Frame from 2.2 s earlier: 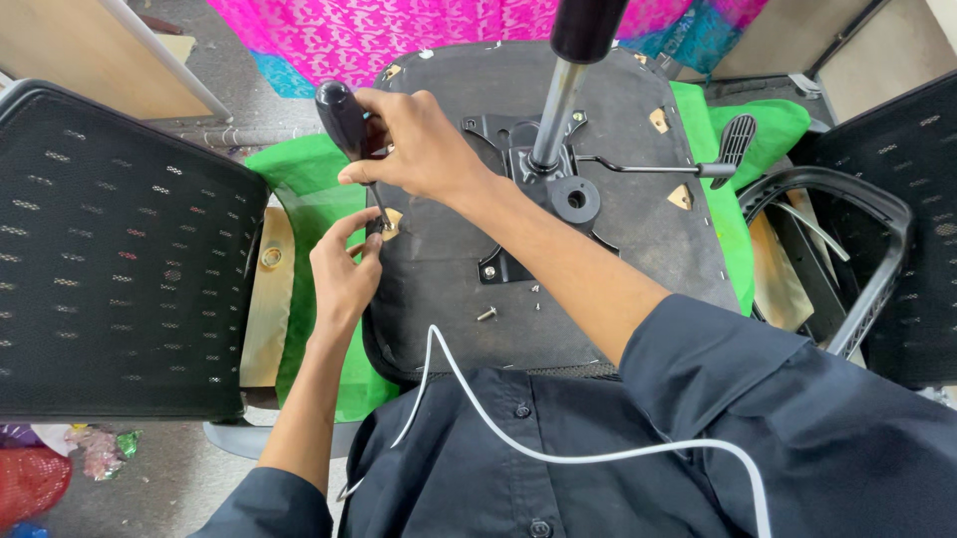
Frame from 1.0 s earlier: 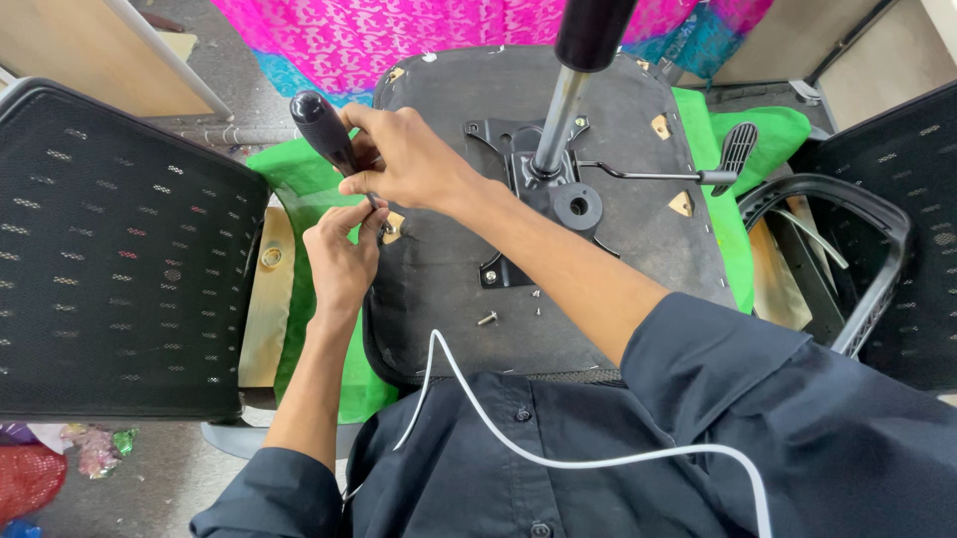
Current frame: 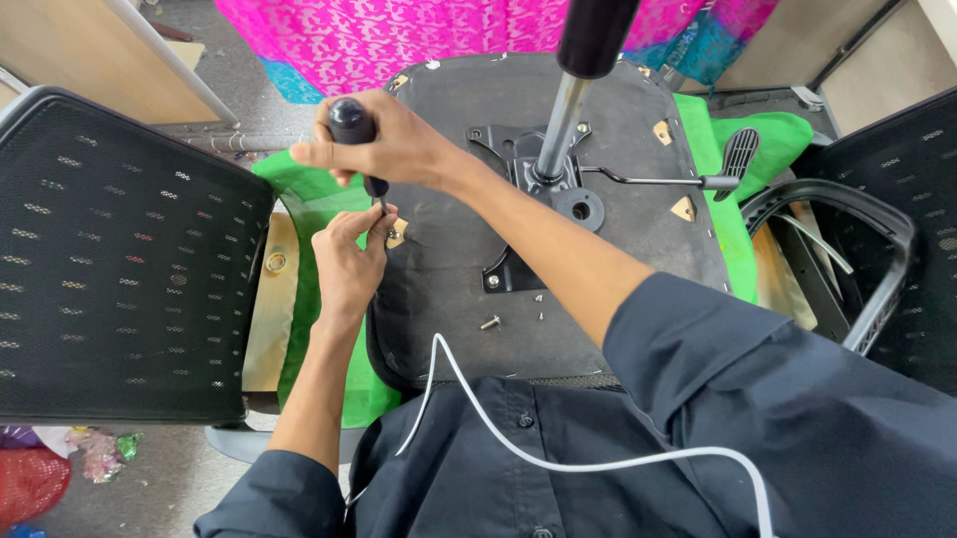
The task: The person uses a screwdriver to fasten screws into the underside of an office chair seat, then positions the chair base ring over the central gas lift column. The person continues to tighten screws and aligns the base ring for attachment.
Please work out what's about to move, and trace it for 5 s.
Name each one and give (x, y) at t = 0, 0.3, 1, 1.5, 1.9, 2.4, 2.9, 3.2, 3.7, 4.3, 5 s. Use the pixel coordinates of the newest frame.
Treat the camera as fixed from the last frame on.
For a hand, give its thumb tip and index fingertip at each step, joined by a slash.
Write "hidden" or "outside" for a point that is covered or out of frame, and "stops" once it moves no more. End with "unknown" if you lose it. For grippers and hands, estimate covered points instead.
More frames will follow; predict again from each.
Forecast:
black-handled screwdriver: (366, 161) (345, 150) (350, 152) (360, 167) (340, 153) (355, 171) (359, 166) (350, 158) (364, 146) (363, 140) (356, 175)
left hand: (389, 216)/(389, 203) (386, 220)/(382, 211) (382, 203)/(352, 172) (384, 192)/(374, 188) (377, 201)/(368, 174) (377, 193)/(367, 177) (378, 191)/(379, 183) (373, 202)/(369, 178) (376, 199)/(370, 177) (372, 197)/(366, 170) (378, 202)/(366, 208)
right hand: (304, 157)/(338, 160) (288, 148)/(324, 162) (310, 123)/(322, 148) (319, 122)/(345, 167) (322, 104)/(339, 156) (315, 108)/(316, 151) (309, 93)/(331, 149) (319, 109)/(337, 159) (323, 120)/(331, 152) (318, 88)/(336, 146) (308, 110)/(328, 160)

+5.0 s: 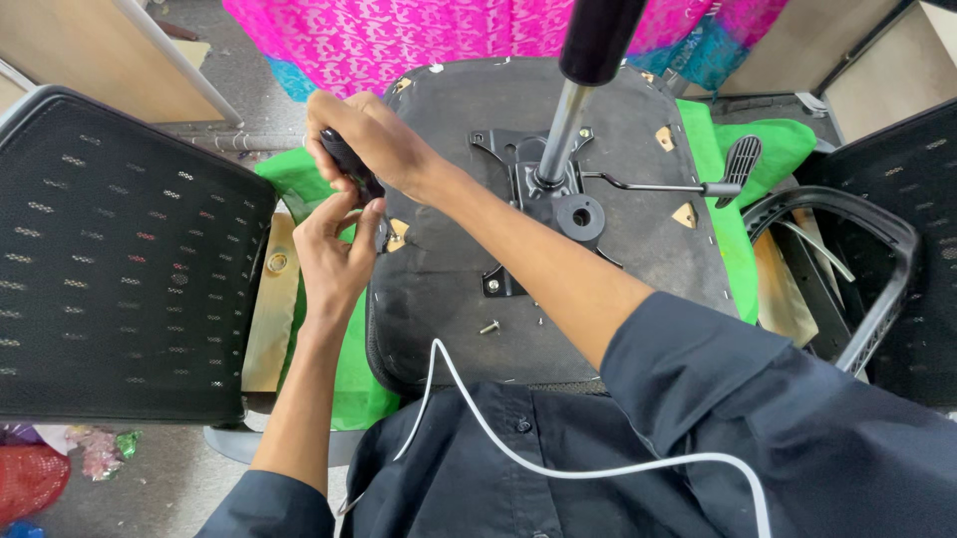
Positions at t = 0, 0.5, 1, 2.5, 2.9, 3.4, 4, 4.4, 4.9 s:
black-handled screwdriver: (357, 173) (356, 155) (355, 172) (489, 164) (508, 173) (512, 162) stops
small silver screw: (489, 327) (489, 327) (489, 327) (489, 327) (492, 315) (410, 197) (395, 156) stops
left hand: (379, 200)/(367, 206) (372, 194)/(366, 164) (383, 193)/(381, 185) (458, 269)/(452, 256) (495, 317)/(495, 302) (418, 199)/(407, 184) (399, 156)/(388, 133) (402, 153)/(397, 141) (399, 154)/(386, 129)
right hand: (310, 107)/(329, 158) (319, 91)/(335, 148) (309, 101)/(324, 160) (488, 141)/(491, 135) (498, 150)/(507, 138) (498, 130)/(509, 130) (492, 126)/(508, 128) (491, 129)/(507, 134) (490, 133)/(505, 137)

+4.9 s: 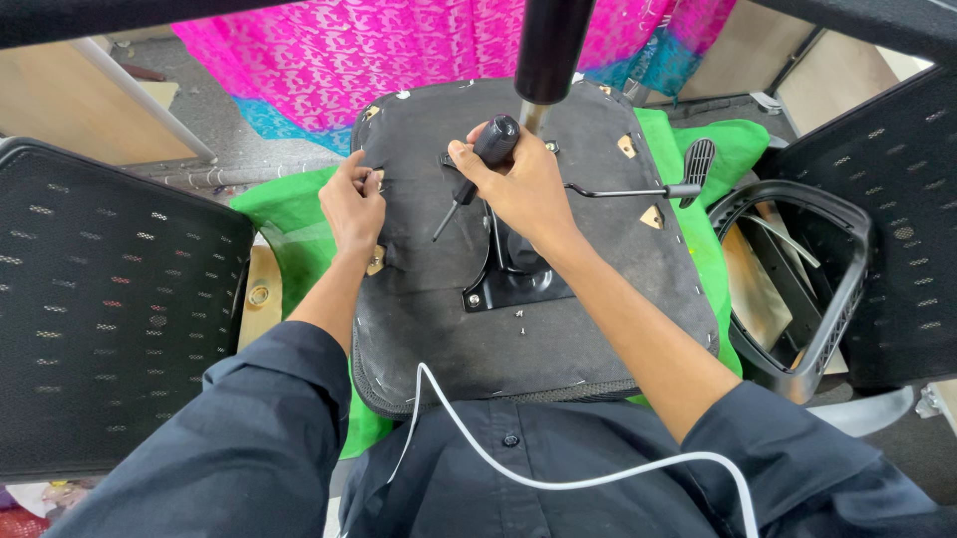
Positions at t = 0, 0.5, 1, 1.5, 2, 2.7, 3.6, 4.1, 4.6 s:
black-handled screwdriver: (474, 176) (476, 178) (476, 177) (475, 179) (476, 176) (475, 178) (469, 177) (396, 103) (361, 99)
left hand: (375, 177)/(361, 154) (382, 177)/(344, 144) stops
right hand: (454, 148)/(470, 152) (453, 150)/(472, 152) (453, 150)/(472, 153) (452, 151)/(473, 154) (453, 151)/(472, 153) (452, 151)/(471, 153) (458, 177)/(465, 142) (382, 102)/(406, 65) (342, 101)/(364, 60)

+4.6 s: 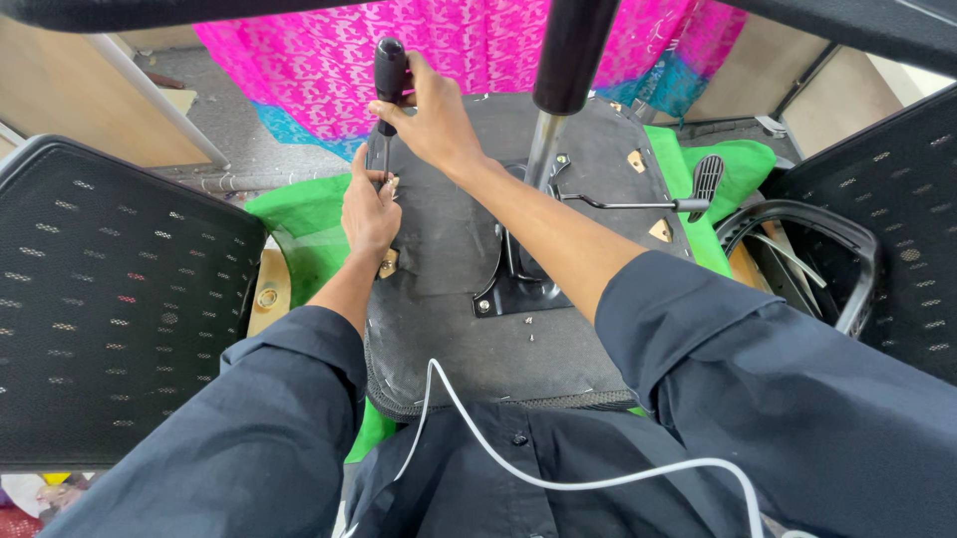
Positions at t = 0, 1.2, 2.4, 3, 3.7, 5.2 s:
right hand: (369, 107)/(392, 68) (372, 104)/(393, 67) (363, 104)/(382, 65) (359, 114)/(371, 76) (362, 118)/(385, 94) (372, 119)/(392, 106)

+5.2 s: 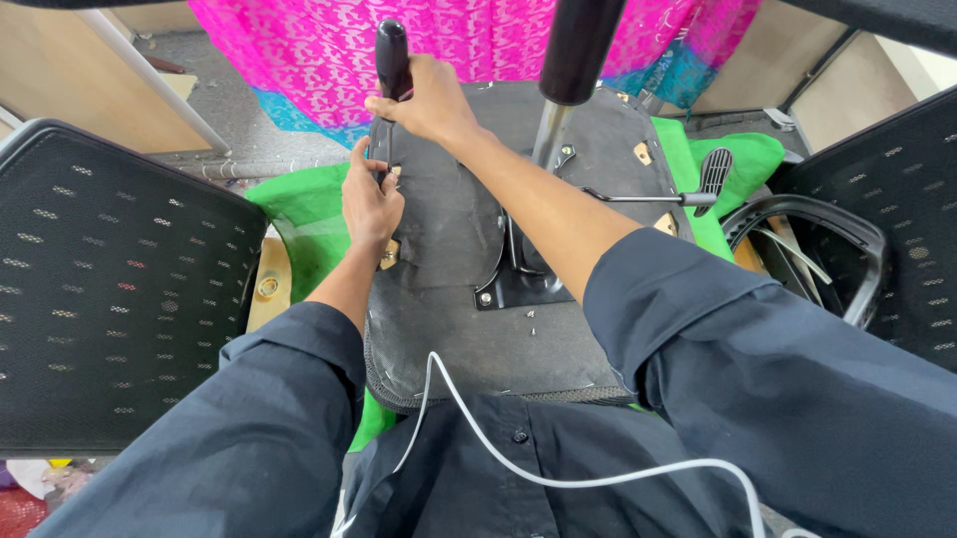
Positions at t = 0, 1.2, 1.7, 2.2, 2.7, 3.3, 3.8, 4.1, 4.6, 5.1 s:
left hand: (391, 178)/(362, 137) (389, 178)/(361, 135) (390, 177)/(360, 135) (397, 183)/(355, 157) (388, 186)/(357, 185) stops
right hand: (373, 106)/(393, 92) (358, 105)/(368, 65) (365, 100)/(370, 71) (362, 110)/(365, 82) (369, 111)/(370, 83) (364, 113)/(380, 95) (368, 107)/(381, 80) (366, 102)/(371, 68) (362, 106)/(369, 77) (371, 107)/(377, 70)

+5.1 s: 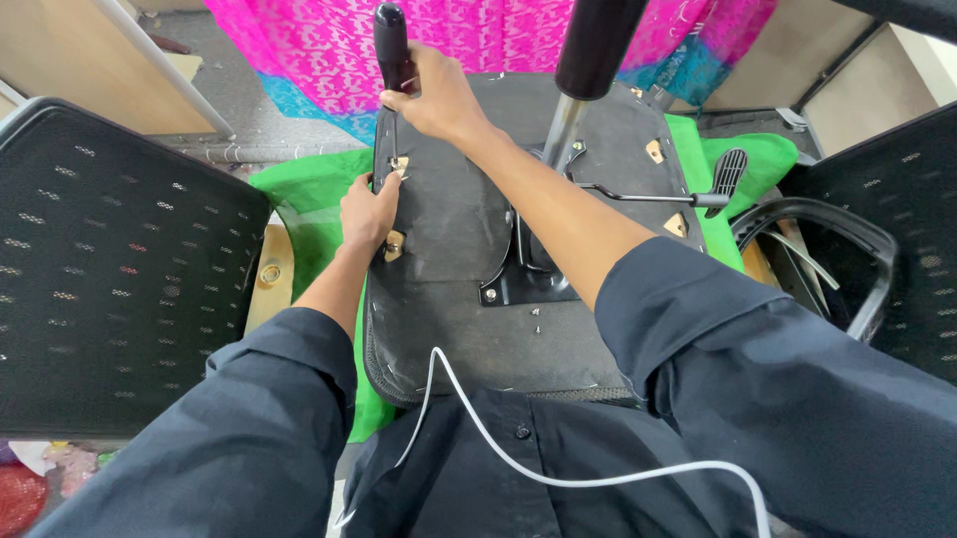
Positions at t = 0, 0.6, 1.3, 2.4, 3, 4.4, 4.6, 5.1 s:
right hand: (386, 99)/(393, 62) (379, 99)/(395, 56) (379, 97)/(391, 77) (371, 89)/(376, 60) (378, 102)/(384, 75) (376, 112)/(404, 96) (379, 109)/(389, 77) (378, 114)/(390, 97)

